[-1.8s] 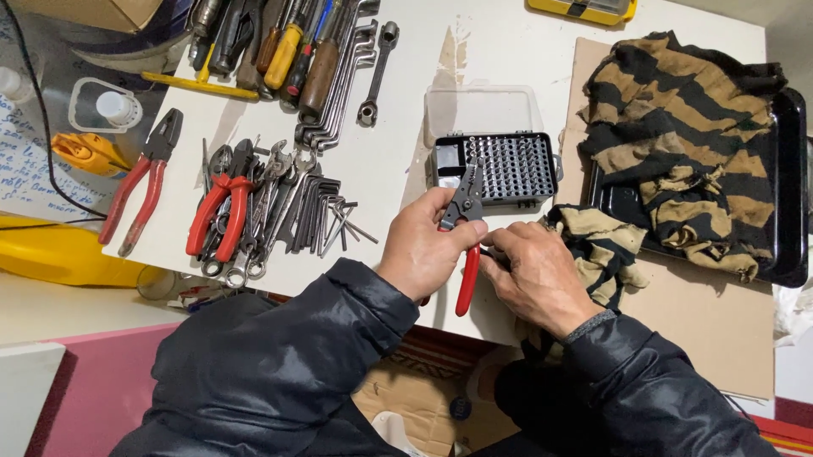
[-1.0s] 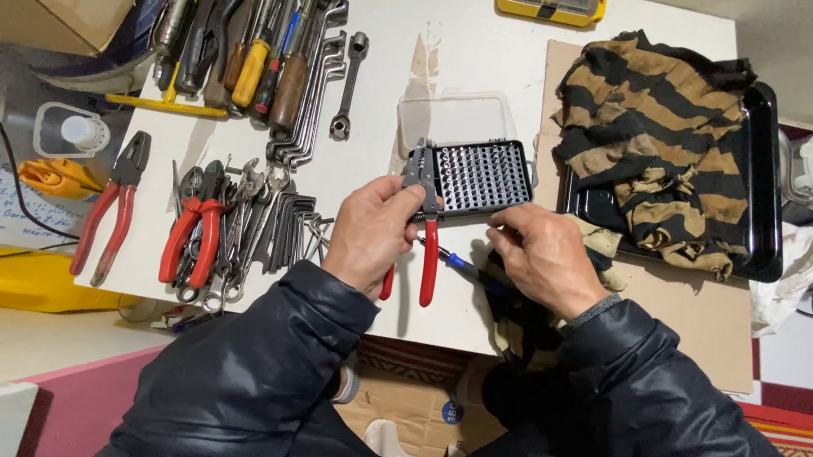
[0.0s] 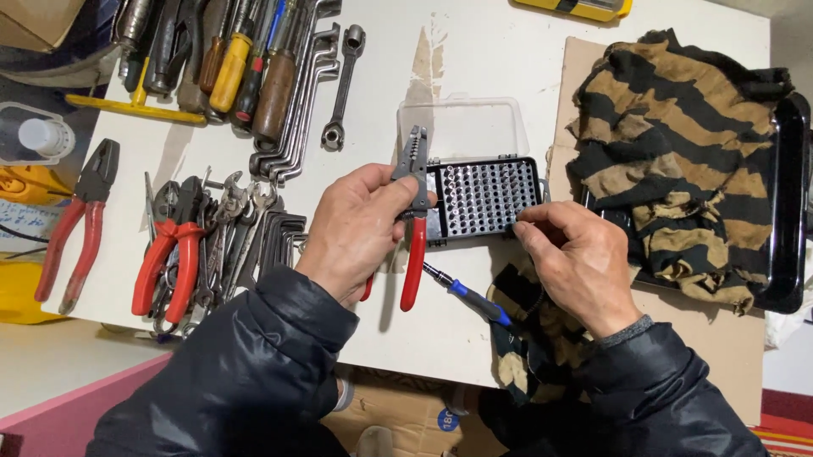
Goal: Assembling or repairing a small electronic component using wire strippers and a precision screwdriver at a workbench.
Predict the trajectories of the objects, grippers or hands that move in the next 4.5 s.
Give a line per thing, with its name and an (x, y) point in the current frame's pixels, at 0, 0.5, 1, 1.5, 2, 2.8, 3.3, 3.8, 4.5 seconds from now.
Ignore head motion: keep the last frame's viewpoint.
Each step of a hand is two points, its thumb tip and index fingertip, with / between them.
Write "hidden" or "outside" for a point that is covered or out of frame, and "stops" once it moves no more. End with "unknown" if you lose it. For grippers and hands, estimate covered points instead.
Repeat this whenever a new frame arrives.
red-handled wire strippers: (412, 207) (415, 207) (418, 210) (419, 210) (420, 210) (423, 213) (425, 213) stops
left hand: (412, 182)/(425, 185) (416, 185)/(429, 185) (422, 189)/(434, 186) (422, 190)/(433, 190) (424, 191)/(433, 189) (426, 193)/(437, 191) (427, 192)/(438, 188) (429, 189)/(440, 186) (435, 194)/(446, 189)
right hand: (522, 223)/(521, 216) (522, 206)/(522, 198) (545, 201)/(543, 191) (543, 201)/(542, 192) (531, 214)/(535, 202) (524, 216)/(530, 204) (494, 232)/(483, 221) (475, 240)/(467, 226) (481, 233)/(473, 211)

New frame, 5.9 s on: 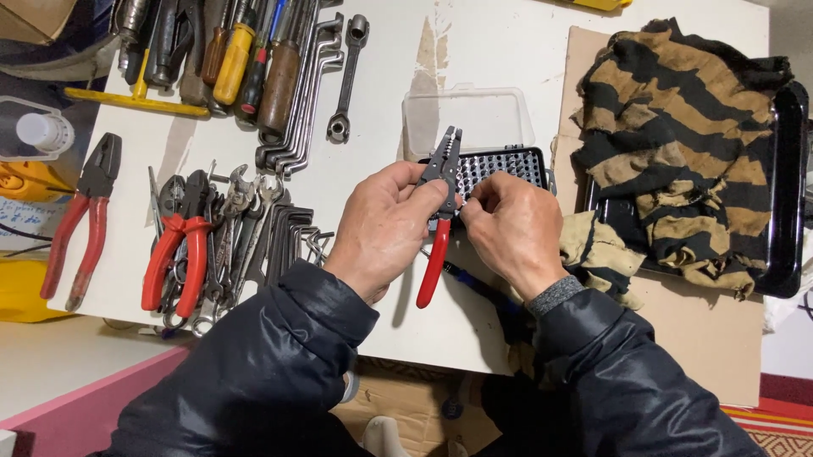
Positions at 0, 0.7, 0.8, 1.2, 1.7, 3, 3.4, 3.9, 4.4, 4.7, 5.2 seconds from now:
right hand: (474, 202)/(471, 201) (476, 200)/(471, 198) (485, 198)/(476, 193) (511, 189)/(506, 180) (483, 193)/(468, 196) (492, 190)/(483, 183) (529, 186)/(525, 178) (535, 199)/(532, 191) (538, 205)/(532, 192) (524, 197)/(520, 187) (489, 203)/(479, 199)

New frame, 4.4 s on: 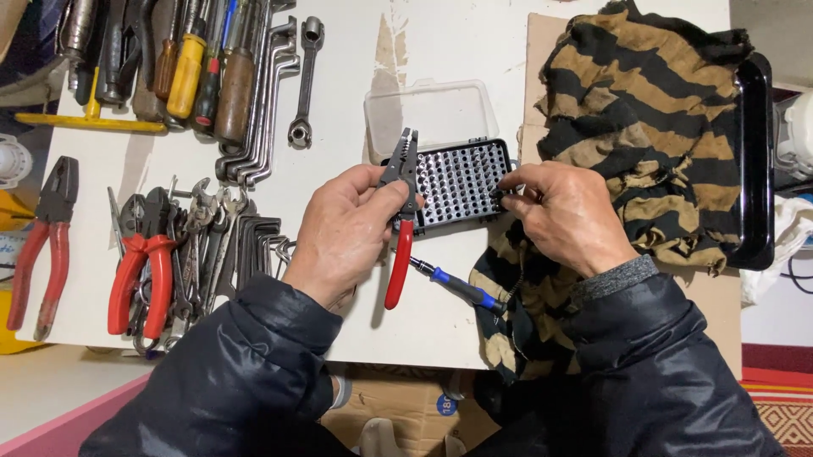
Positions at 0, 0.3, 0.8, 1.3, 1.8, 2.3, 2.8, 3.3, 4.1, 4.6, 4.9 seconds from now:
small metal screwdriver bit: hidden hidden hidden hidden hidden hidden hidden (444, 192) (427, 191) (432, 191) (425, 185)
left hand: (405, 190)/(414, 188) (404, 183)/(414, 184) (400, 178)/(411, 180) (405, 179)/(415, 181) (402, 177)/(413, 178) (405, 184)/(416, 184) (409, 189)/(418, 186) (411, 203)/(408, 171) (439, 193)/(426, 180) (410, 199)/(415, 178) (415, 199)/(416, 184)
right hand: (507, 198)/(501, 186) (492, 191)/(487, 182) (457, 200)/(446, 197) (450, 199)/(440, 194) (466, 183)/(459, 178) (449, 194)/(442, 197) (441, 193)/(451, 201) (458, 182)/(458, 188) (437, 198)/(433, 182) (444, 191)/(440, 177) (435, 196)/(431, 184)

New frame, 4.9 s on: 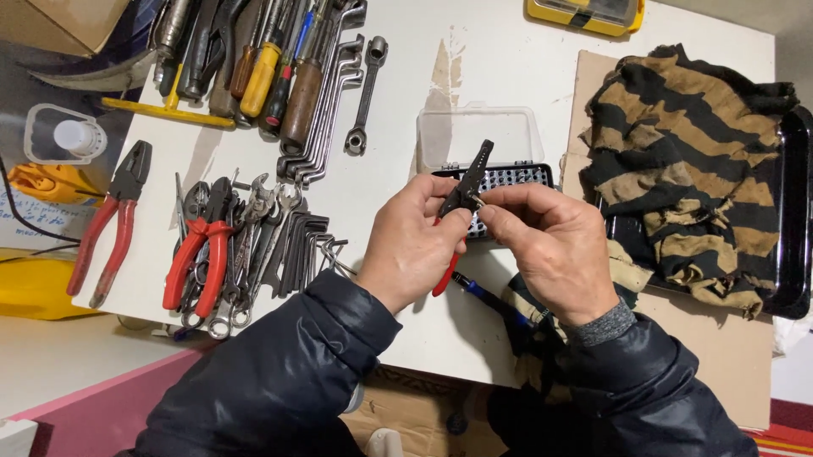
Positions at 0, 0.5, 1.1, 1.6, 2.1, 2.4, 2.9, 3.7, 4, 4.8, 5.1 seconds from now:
left hand: (464, 211)/(465, 198) (461, 214)/(463, 193) (460, 212)/(463, 194) (462, 213)/(461, 194) (468, 197)/(456, 203) (468, 201)/(456, 197) (470, 188)/(469, 194) (463, 189)/(477, 194) (465, 188)/(475, 201) (456, 217)/(468, 196) (458, 216)/(468, 195)
right hand: (486, 211)/(482, 199) (484, 211)/(488, 191) (484, 209)/(494, 193) (484, 207)/(500, 192) (483, 205)/(489, 194) (492, 199)/(479, 219) (495, 199)/(484, 217) (489, 199)/(486, 211) (486, 197)/(482, 209) (477, 208)/(481, 206) (483, 209)/(477, 213)

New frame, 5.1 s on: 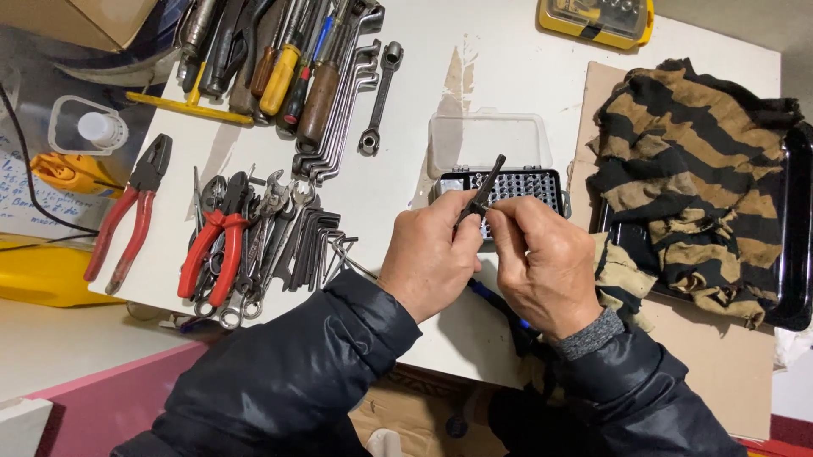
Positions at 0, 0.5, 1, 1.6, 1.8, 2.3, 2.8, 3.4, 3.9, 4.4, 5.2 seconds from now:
small metal screwdriver bit: (486, 208) (484, 207) (487, 213) (489, 218) (488, 218) (496, 212) (507, 215) (529, 196) (534, 194) (525, 207) (494, 212)
left hand: (471, 217)/(480, 197) (468, 216)/(477, 198) (473, 216)/(483, 204) (475, 213)/(482, 204) (474, 215)/(482, 207) (472, 211)/(479, 207) (467, 199)/(469, 191) (460, 185)/(462, 182) (463, 186)/(465, 187) (461, 185)/(465, 187) (467, 190)/(470, 188)
right hand: (495, 210)/(489, 215) (491, 211)/(490, 215) (497, 209)/(494, 219) (499, 219)/(497, 221) (498, 221)/(497, 221) (511, 211)/(504, 214) (509, 222)/(514, 210) (531, 203)/(539, 195) (539, 197)/(527, 183) (522, 204)/(525, 194) (499, 212)/(499, 203)

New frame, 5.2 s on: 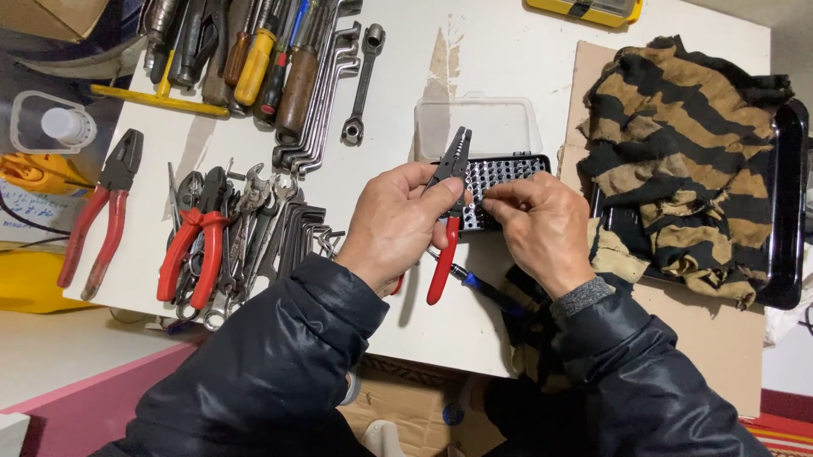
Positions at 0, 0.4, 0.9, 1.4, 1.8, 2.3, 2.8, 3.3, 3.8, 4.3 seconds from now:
left hand: (454, 179)/(457, 177) (456, 182)/(458, 180) (459, 182)/(459, 179) (458, 185)/(460, 180) (460, 186)/(463, 182) (461, 188)/(461, 186) (460, 185)/(460, 181) (453, 184)/(453, 185) (462, 171)/(459, 173) (480, 181)/(470, 171)
right hand: (488, 201)/(488, 191) (488, 203)/(482, 200) (486, 203)/(483, 203) (501, 204)/(485, 207) (488, 197)/(486, 198) (481, 196)/(485, 197) (481, 198)/(488, 201) (486, 191)/(488, 201) (489, 186)/(488, 184) (473, 197)/(474, 177)

